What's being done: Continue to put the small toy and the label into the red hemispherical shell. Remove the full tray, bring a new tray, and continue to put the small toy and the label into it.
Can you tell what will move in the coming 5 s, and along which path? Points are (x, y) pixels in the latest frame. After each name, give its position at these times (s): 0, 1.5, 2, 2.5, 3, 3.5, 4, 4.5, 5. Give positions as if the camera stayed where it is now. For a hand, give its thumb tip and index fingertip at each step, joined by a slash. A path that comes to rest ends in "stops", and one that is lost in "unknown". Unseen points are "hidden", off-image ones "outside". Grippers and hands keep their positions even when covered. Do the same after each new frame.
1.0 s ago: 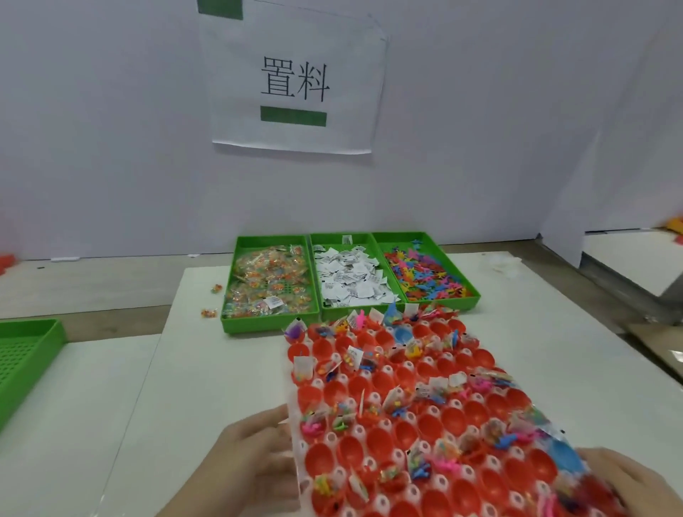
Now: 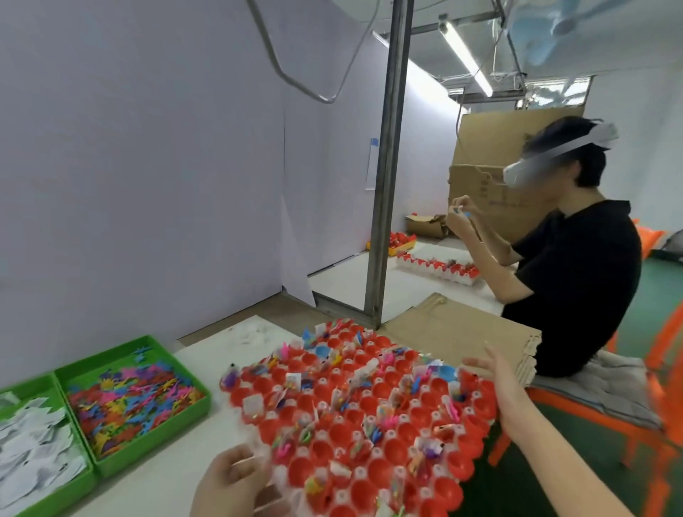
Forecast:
egg tray of red shells filled with toys: (363, 414) (438, 379) (400, 367) hidden hidden hidden hidden hidden hidden
red toy dinosaur: hidden hidden outside outside outside outside (138, 404) hidden hidden
left hand: (276, 458)/(258, 455) (380, 453)/(367, 422) outside outside unknown
right hand: (480, 344)/(455, 367) (448, 462)/(480, 460) unknown

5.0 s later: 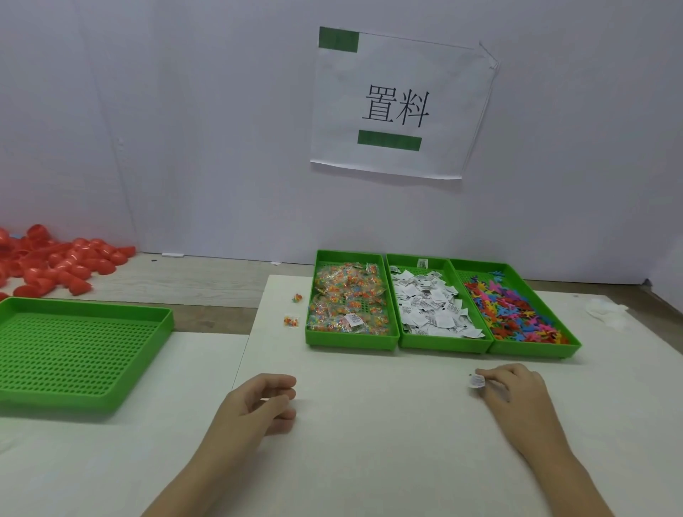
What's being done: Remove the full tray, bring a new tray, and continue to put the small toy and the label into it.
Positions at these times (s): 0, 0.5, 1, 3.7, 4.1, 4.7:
white egg tray partly lined with red and blue shells: hidden hidden hidden (68, 313) (140, 314) (398, 436)
small white paper label: (476, 381) (458, 381) (451, 377) hidden hidden hidden
left hand: (281, 402)/(296, 389) (283, 401)/(296, 388) (282, 404)/(297, 391) (91, 369)/(30, 345) unknown
right hand: (480, 388)/(477, 380) (471, 390)/(466, 385) (458, 388)/(459, 391) (183, 291)/(183, 299) (288, 321)/(277, 322) (505, 464)/(494, 460)

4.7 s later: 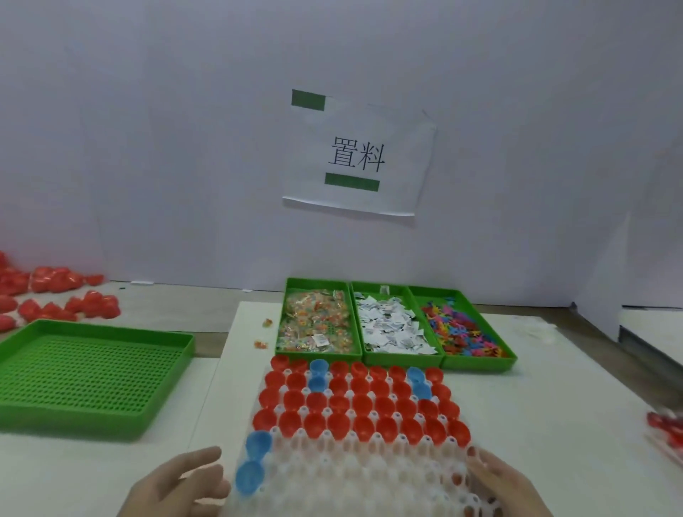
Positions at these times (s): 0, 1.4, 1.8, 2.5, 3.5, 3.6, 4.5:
small white paper label: (320, 340) (320, 340) (319, 336) (272, 356) (271, 365) (271, 365) hidden
clear packet of colorful bits: hidden hidden hidden hidden (297, 326) (299, 328) (276, 343)
left hand: (221, 482)/(233, 466) (258, 370)/(271, 357) (265, 363)/(272, 349) (282, 370)/(276, 356) (259, 356)/(255, 353) (258, 359)/(253, 363) (272, 345)/(273, 344)
right hand: (453, 462)/(443, 459) (345, 350)/(340, 341) (315, 339)/(322, 338) (271, 356)/(276, 357) (292, 325)/(296, 326) (300, 325)/(302, 327) (279, 334)/(279, 325)

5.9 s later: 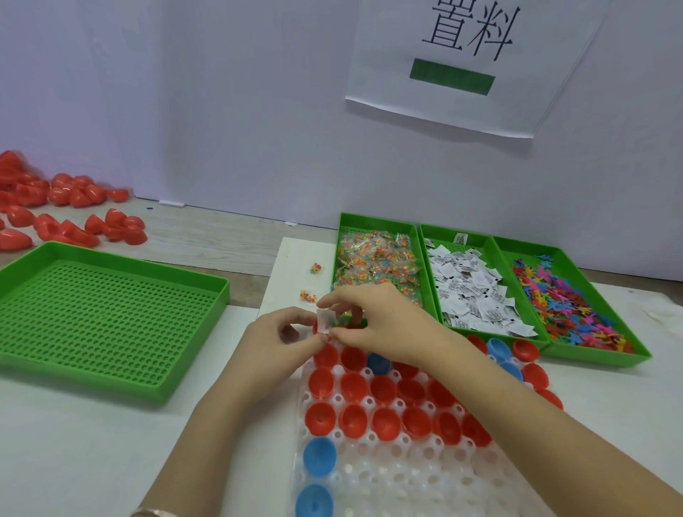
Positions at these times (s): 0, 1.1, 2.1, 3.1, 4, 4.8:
small red-orange plastic toy: hidden hidden (561, 252) hidden hidden (323, 335)
left hand: (328, 331)/(325, 324) (327, 342)/(326, 324) (327, 339)/(327, 319) (320, 339)/(334, 312) (321, 340)/(334, 314) (322, 328)/(323, 303)
right hand: (330, 327)/(312, 301) (320, 327)/(309, 291) (552, 261)/(560, 263) (329, 317)/(328, 304) (327, 327)/(336, 307) (381, 312)/(381, 294)

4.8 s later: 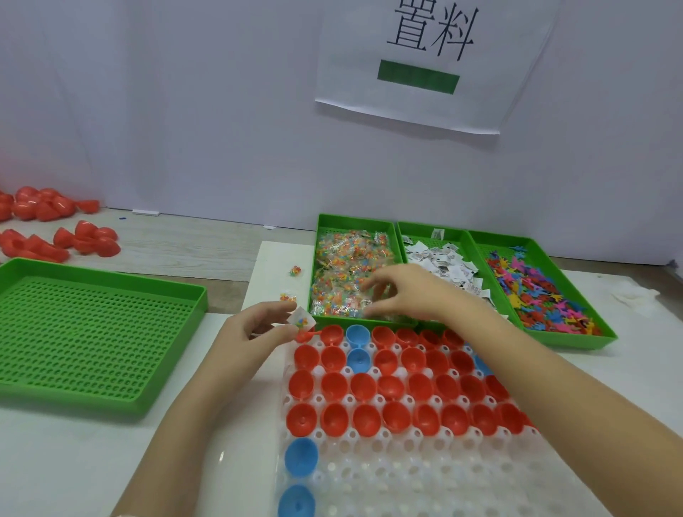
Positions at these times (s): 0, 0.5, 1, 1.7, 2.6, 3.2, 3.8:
clear packet of colorful bits: hidden (373, 278) (379, 285) (332, 313) (328, 332) stops
left hand: (302, 330)/(302, 305) (315, 338)/(304, 304) (337, 342)/(306, 300) (339, 343)/(307, 305) (342, 345)/(309, 306) (343, 345)/(307, 302) (338, 342)/(308, 301)
right hand: (360, 310)/(360, 293) (384, 277)/(377, 269) (383, 283)/(383, 284) (335, 312)/(332, 304) (337, 323)/(322, 316) (362, 306)/(356, 289) (440, 283)/(441, 285)

